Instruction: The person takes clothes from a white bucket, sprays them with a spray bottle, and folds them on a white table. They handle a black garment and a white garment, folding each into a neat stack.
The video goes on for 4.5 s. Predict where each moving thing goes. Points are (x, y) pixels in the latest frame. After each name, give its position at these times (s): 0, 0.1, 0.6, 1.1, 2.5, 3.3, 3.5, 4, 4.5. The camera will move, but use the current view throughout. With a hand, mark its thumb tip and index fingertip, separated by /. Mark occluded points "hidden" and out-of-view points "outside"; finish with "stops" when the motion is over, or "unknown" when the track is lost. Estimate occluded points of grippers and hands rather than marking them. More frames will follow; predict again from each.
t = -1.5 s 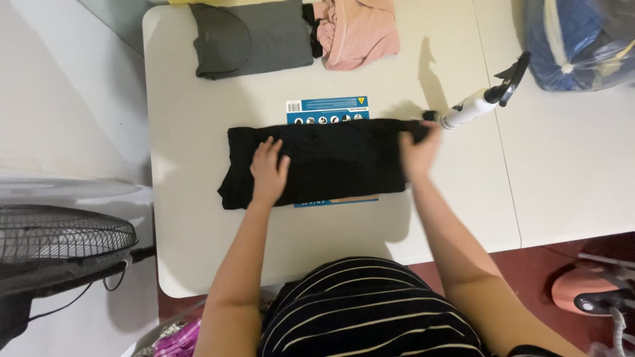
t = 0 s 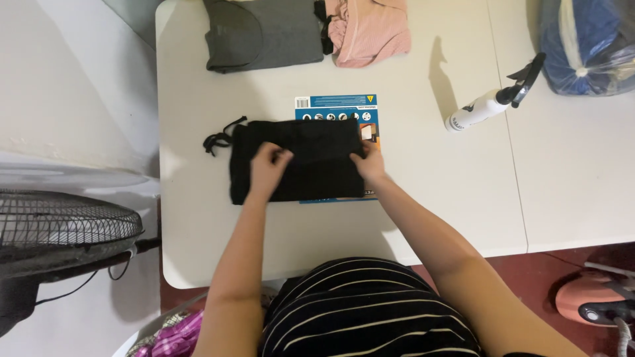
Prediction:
black drawstring garment: (300, 161) (310, 161) (311, 158) (312, 154) (311, 151) (321, 145) (317, 145) (317, 144) (312, 141)
left hand: (290, 154)/(282, 149) (257, 144)/(251, 142) (236, 141)/(237, 130) (209, 149)/(204, 136) (290, 153)/(306, 161) (257, 140)/(276, 150) (287, 155)/(245, 151) (287, 152)/(276, 146) (276, 140)/(271, 123)
right hand: (349, 155)/(362, 142) (361, 155)/(373, 142) (360, 154)/(360, 131) (348, 173)/(339, 155) (341, 133)/(351, 122) (395, 163)/(385, 151) (374, 156)/(373, 138) (367, 145)/(370, 125) (362, 149)/(364, 132)

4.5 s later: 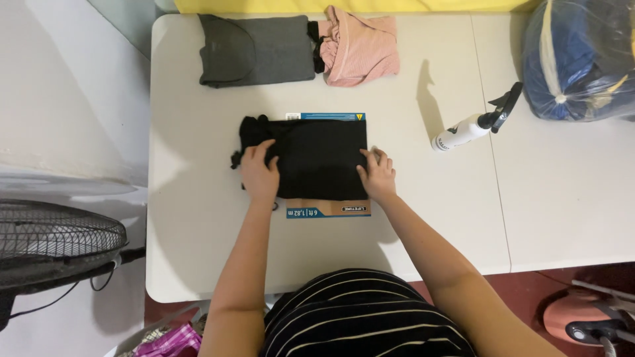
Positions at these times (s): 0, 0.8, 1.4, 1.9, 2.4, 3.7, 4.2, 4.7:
black drawstring garment: (310, 159) (326, 147) (331, 162) (331, 162) (326, 142) (355, 56) (354, 51) (354, 51)
folded pink garment: (359, 49) (359, 49) (360, 42) (353, 62) (329, 124) (357, 43) stops
left hand: (274, 158)/(271, 141) (308, 130)/(295, 118) (344, 61)/(335, 39) (326, 84)/(325, 60) (293, 144)/(269, 132) (332, 54)/(315, 35) (334, 109)/(332, 73) (314, 145)/(305, 100)
right hand: (358, 168)/(361, 152) (368, 135)/(362, 121) (387, 64)/(386, 49) (385, 97)/(386, 81) (373, 138)/(386, 125) (384, 62)/(391, 42) (369, 115)/(379, 80) (344, 141)/(353, 97)

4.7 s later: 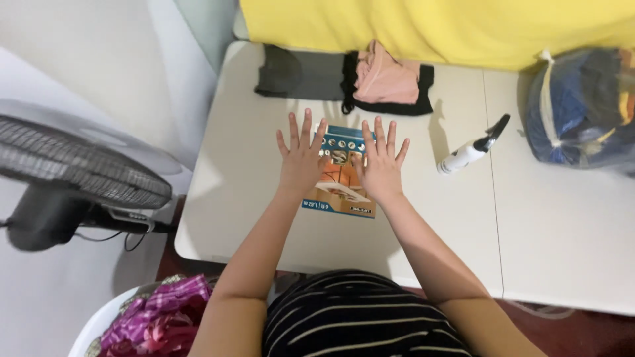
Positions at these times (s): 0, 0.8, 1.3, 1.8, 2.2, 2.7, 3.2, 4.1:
left hand: (327, 160)/(325, 120) (279, 298)/(253, 272) outside outside outside outside outside outside
right hand: (354, 160)/(365, 123) (295, 276)/(285, 240) outside/(183, 356) outside/(201, 349) outside outside outside outside/(93, 355)

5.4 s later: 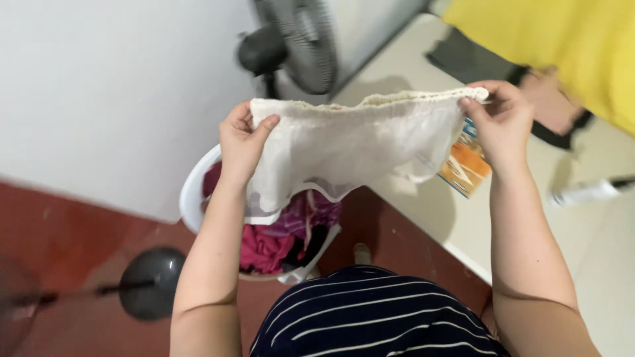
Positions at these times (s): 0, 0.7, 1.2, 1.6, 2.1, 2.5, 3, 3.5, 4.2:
white skirt: (352, 144) (538, 179) (513, 150) (506, 159) (506, 159) (513, 159) (524, 154) stops
white spray bottle with black trigger: (593, 189) (593, 189) (593, 189) (593, 189) (617, 250) (573, 246) (512, 226) (543, 256) (499, 215)
left hand: (275, 116)/(268, 107) (479, 110)/(476, 94) (495, 105)/(504, 68) (451, 152)/(463, 134) (443, 153)/(451, 140) (438, 157)/(455, 146) (462, 172)/(471, 158) (482, 223)/(496, 201) (461, 169)/(463, 151)
right hand: (464, 100)/(470, 89) outside (613, 154)/(630, 142) outside (622, 224)/outside (573, 215)/(585, 188) (521, 197)/(529, 186) (552, 226)/(557, 222) (500, 193)/(506, 185)

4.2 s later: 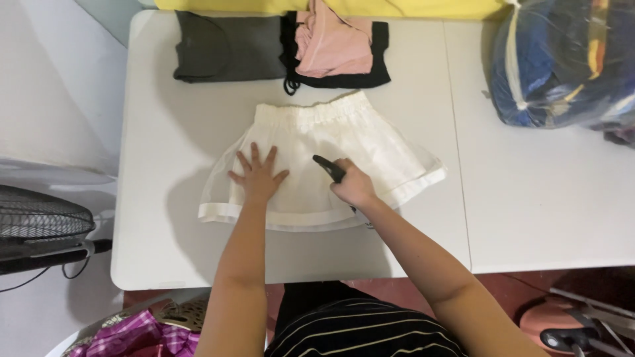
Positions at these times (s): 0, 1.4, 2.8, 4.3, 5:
white skirt: (317, 164) (363, 164) (334, 155) (354, 177) (317, 176)
white spray bottle with black trigger: (348, 188) (451, 109) (442, 111) (471, 127) (475, 116)
left hand: (286, 171)/(274, 148) (337, 193)/(330, 172) (306, 191)/(293, 164) (317, 195)/(317, 186) (264, 199)/(258, 176)
right hand: (331, 187)/(331, 169) (319, 169)/(335, 153) (431, 99)/(449, 83) (468, 106)/(488, 105) (463, 98)/(495, 95)

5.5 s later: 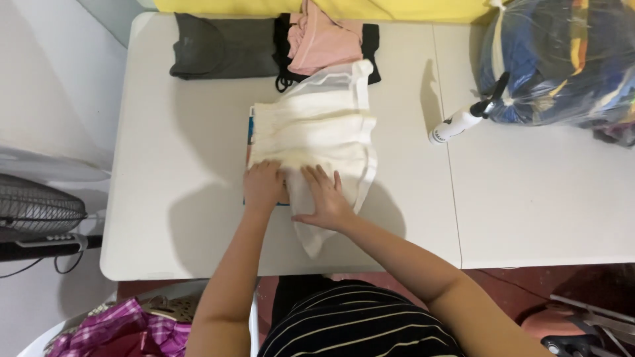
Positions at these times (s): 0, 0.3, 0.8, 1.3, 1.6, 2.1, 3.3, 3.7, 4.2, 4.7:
white skirt: (317, 149) (316, 133) (310, 146) (315, 95) (299, 147) (300, 154) (301, 155) (301, 155) (307, 160) (308, 175)
left hand: (282, 172)/(278, 169) (278, 146)/(271, 142) (267, 157)/(269, 143) (238, 113)/(249, 106) (259, 199)/(267, 193) (255, 198)/(249, 188) (290, 192)/(294, 173) (300, 189)/(302, 176) (259, 150)/(246, 134) (245, 153)/(248, 149)
right hand: (300, 209)/(306, 169) (344, 169)/(349, 142) (364, 154)/(354, 141) (400, 129)/(384, 116) (364, 205)/(353, 198) (366, 194)/(369, 174) (335, 176)/(339, 162) (327, 178)/(329, 167) (315, 123)/(309, 113) (336, 121)/(330, 121)

